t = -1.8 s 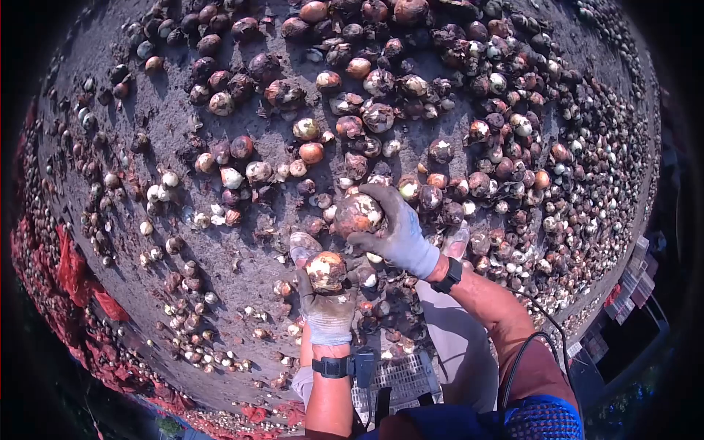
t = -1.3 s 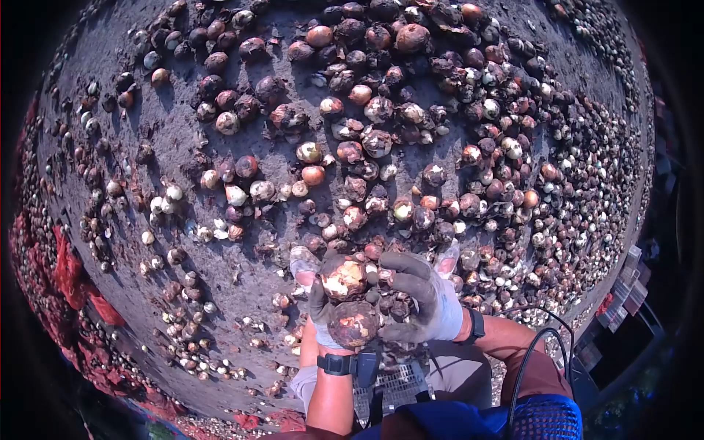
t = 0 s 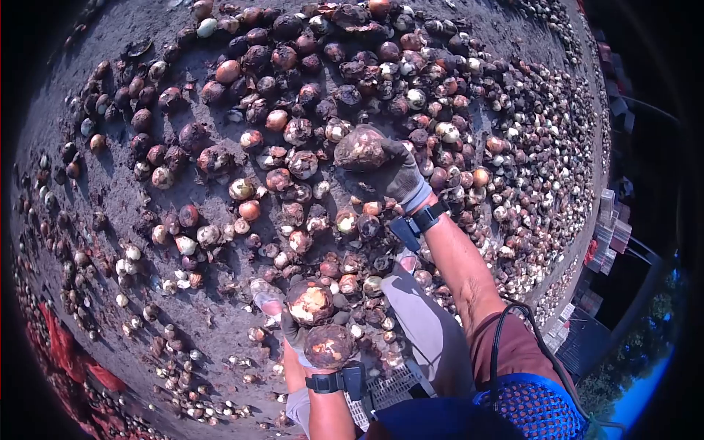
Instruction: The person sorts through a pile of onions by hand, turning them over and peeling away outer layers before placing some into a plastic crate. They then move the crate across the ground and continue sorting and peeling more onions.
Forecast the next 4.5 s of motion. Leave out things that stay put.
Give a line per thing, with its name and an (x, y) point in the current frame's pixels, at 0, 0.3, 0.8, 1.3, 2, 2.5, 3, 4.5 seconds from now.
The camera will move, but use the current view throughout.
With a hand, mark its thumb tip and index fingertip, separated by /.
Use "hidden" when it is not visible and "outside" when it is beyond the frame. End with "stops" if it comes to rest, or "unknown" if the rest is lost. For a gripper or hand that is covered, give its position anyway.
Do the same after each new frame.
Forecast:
large onion with patchy peeled skin: (310, 301) (331, 317) (450, 373) (465, 408) hidden hidden outside outside
dark reddish-brown onion: (328, 345) (348, 357) (458, 408) (473, 428) hidden hidden outside outside
muddy brown onion: (361, 150) (383, 251) (528, 366) (553, 433) hidden hidden outside outside
left hand: (280, 315)/(307, 289) (307, 328)/(335, 299) (429, 388)/(455, 346) (446, 425)/(469, 393) unknown
right hand: (388, 141)/(358, 129) (398, 238)/(368, 216) (500, 382)/(505, 338) (528, 431)/(544, 395) unknown

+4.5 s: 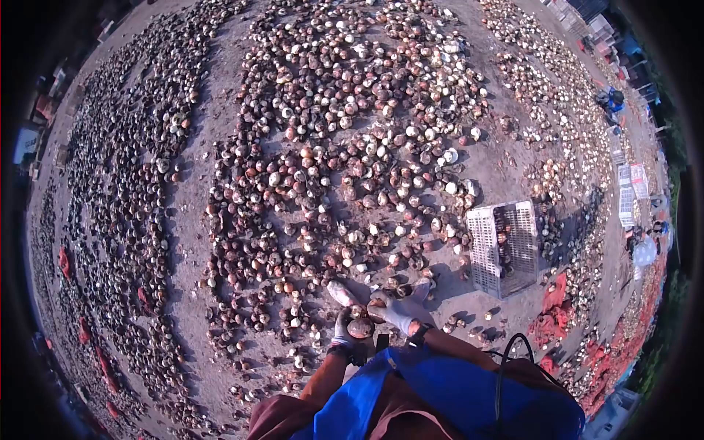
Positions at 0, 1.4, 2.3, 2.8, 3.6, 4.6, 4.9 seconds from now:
left hand: (348, 309)/(361, 308) (279, 328)/(277, 330) (282, 302)/(283, 301) (286, 180)/(287, 183) (291, 169)/(293, 172) (283, 166)/(290, 169) (284, 165)/(290, 167)
right hand: (367, 308)/(369, 300) (455, 303)/(458, 298) (424, 258)/(426, 252) (378, 139)/(381, 137) (323, 152)/(327, 150) (314, 154)/(318, 148) (308, 145)/(310, 149)

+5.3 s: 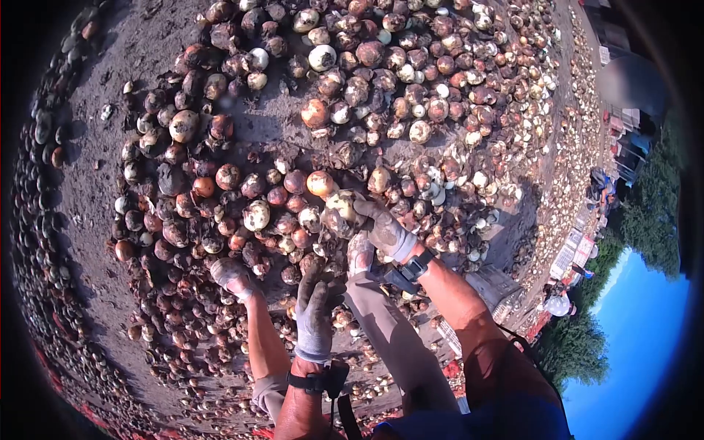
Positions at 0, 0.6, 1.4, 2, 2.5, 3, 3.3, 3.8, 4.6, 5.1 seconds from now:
muddy pale yellow onion: (344, 211) (304, 267) (348, 286) (363, 290) (391, 294) (402, 291) (447, 310) hidden hidden hidden
mottled brown and yellow onion: (370, 54) (370, 54) (375, 60) (366, 89) (494, 268) hidden hidden hidden hidden hidden
smooth orange-yellow onion: (320, 183) (320, 183) (320, 183) (320, 183) (320, 183) (320, 183) (320, 183) (320, 183) (389, 240) hidden
left hand: (320, 286)/(318, 266) (285, 287)/(291, 250) (344, 306)/(337, 258) (359, 301)/(355, 260) (407, 289)/(391, 259) (412, 297)/(392, 267) (425, 309)/(399, 273) (412, 312)/(398, 278) (348, 289)/(349, 277) (365, 288)/(364, 277)
right hand: (357, 205)/(345, 193) (317, 286)/(323, 240) (373, 67)/(382, 47) (350, 103)/(363, 79) (482, 273)/(506, 262) (435, 312)/(456, 268) (446, 320)/(464, 293) (494, 308)/(505, 299) (386, 255)/(395, 228) (506, 320)/(516, 313)

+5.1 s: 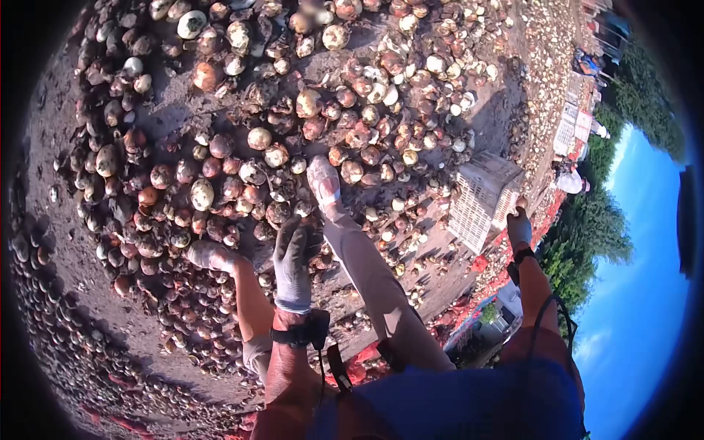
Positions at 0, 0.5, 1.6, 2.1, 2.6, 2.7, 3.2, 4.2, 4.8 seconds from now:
cream onion with dirt spots: (202, 195) (202, 193) (214, 287) (209, 325) (210, 330) (212, 337) (226, 353) (239, 331) (297, 268)
large pale peach onion: (107, 161) (107, 161) (107, 161) (112, 155) (152, 305) (161, 315) (191, 330) (196, 306) hidden
yellow onion with brown streaks: hidden hidden hidden hidden hidden hidden (128, 253) (128, 264) (319, 205)
left hand: (298, 233)/(299, 218) (237, 253)/(240, 237) (170, 313)/(181, 280) (162, 338)/(170, 283) (163, 355)/(163, 285) (165, 359)/(169, 292) (180, 372)/(185, 306) (192, 352)/(201, 305) (285, 250)/(283, 226)
right hand: (506, 215)/(517, 205) (211, 212)/(192, 201) (140, 220)/(127, 194) (111, 171)/(99, 158) (153, 328)/(127, 296) (160, 349)/(141, 327) (144, 260)/(130, 260) (124, 258)/(120, 252) (331, 201)/(316, 186)

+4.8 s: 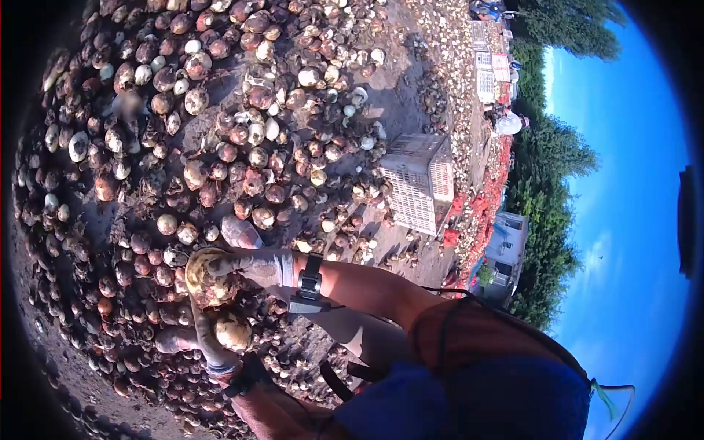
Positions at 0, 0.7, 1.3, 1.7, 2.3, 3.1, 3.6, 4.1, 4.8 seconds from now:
cream onion with dirt spots: (232, 331) (267, 294) (265, 279) (428, 194) hidden hidden hidden hidden hidden
yellow onion with brown streaks: (211, 276) (382, 205) hidden hidden hidden hidden hidden hidden hidden
speckled cream onion: (196, 101) (196, 101) (196, 101) (196, 101) (196, 101) (165, 197) (164, 336) (155, 349) (167, 373)
white onion with a dark spot: (78, 146) (78, 146) (78, 146) (78, 146) (78, 146) (78, 146) (78, 146) (78, 152) (122, 353)
left hand: (205, 322)/(200, 301) (248, 271)/(249, 254) (238, 258)/(246, 243) (245, 262)/(243, 243) (216, 281)/(220, 260) (183, 295)/(194, 269) (147, 351)/(152, 312) (139, 363)/(139, 316) (136, 386)/(138, 334)
right hand: (216, 270)/(205, 259) (402, 200)/(379, 196) (301, 279)/(291, 228) (417, 198)/(431, 179) (249, 172)/(246, 141) (175, 199)/(159, 182) (114, 222)/(102, 201) (75, 164)/(71, 151) (138, 360)/(111, 354)

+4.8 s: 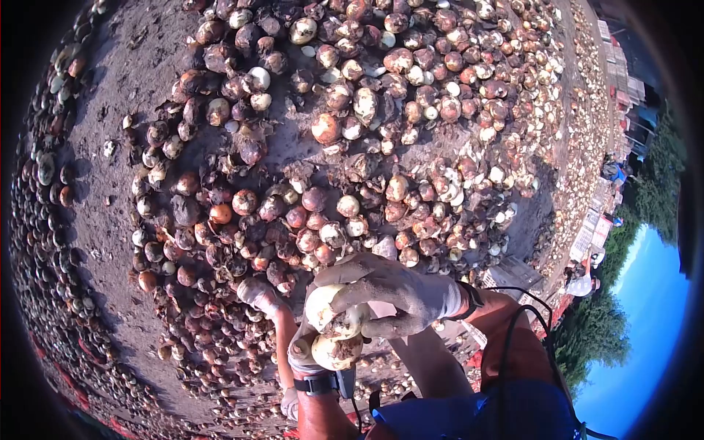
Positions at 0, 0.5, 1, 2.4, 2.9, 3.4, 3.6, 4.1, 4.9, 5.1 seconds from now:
speckled cream onion: (337, 348) (326, 364) (320, 375) (385, 386) (437, 393) (453, 385) (486, 366) hidden hidden hidden
white onion with a dark spot: (331, 309) (335, 328) (332, 336) (428, 369) (463, 385) (519, 394) (512, 378) hidden hidden hidden
orange onion with flaky skin: (326, 129) (326, 129) (326, 132) (429, 336) (467, 355) (524, 370) (516, 356) (557, 341) hidden hidden
left hand: (286, 342)/(308, 288) (275, 335)/(319, 301) (264, 355)/(297, 306) (385, 369)/(395, 353) (438, 378)/(442, 370) (461, 362)/(457, 362) (497, 348)/(486, 353) (560, 359)/(549, 351) (536, 294)/(515, 283) (527, 231)/(504, 220)
right hand: (362, 329)/(333, 306) (347, 270)/(320, 229) (328, 140)/(319, 121) (454, 343)/(441, 334) (487, 360)/(479, 353) (539, 369)/(532, 367) (530, 365)/(522, 355) (530, 369)/(523, 368) (524, 276)/(522, 269) (537, 222)/(532, 213)

